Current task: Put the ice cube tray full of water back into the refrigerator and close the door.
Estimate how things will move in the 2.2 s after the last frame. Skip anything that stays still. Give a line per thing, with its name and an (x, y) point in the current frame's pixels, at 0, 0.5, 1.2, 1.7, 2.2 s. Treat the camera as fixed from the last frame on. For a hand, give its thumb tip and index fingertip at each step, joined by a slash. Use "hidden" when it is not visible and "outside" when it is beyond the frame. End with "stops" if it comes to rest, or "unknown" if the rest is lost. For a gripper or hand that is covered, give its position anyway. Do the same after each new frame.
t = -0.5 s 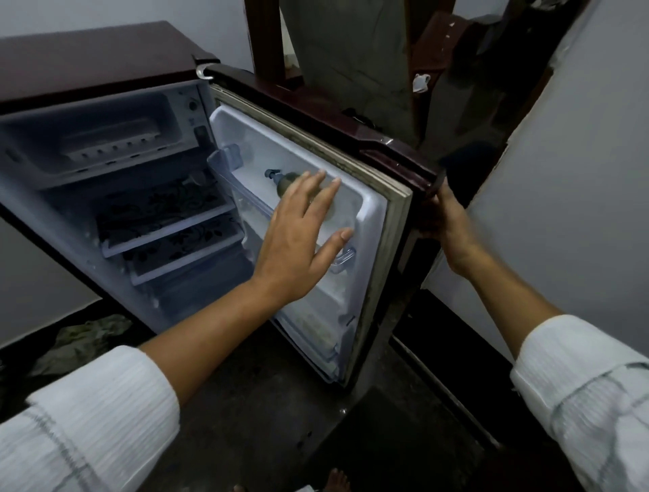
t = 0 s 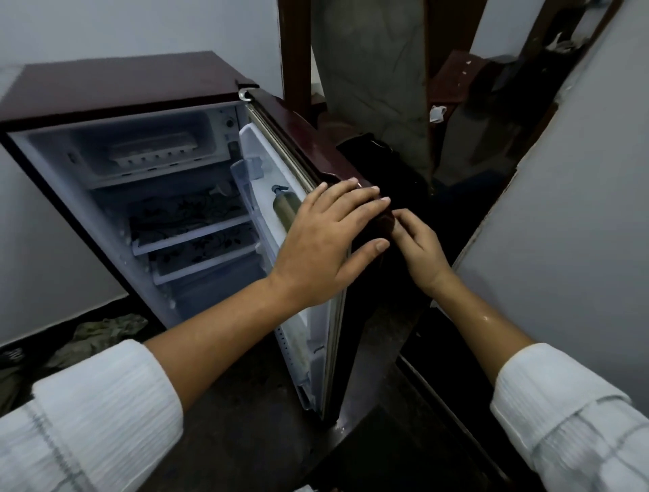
maroon refrigerator door: (309, 259) (243, 279) (158, 254) (157, 204) (170, 190)
left hand: (377, 235)/(376, 198) (246, 249)/(247, 222) (6, 215)/(13, 180) outside outside
right hand: (386, 221)/(377, 224) (278, 245)/(283, 266) (66, 238)/(108, 261) (27, 198)/(66, 220) (26, 181)/(64, 203)

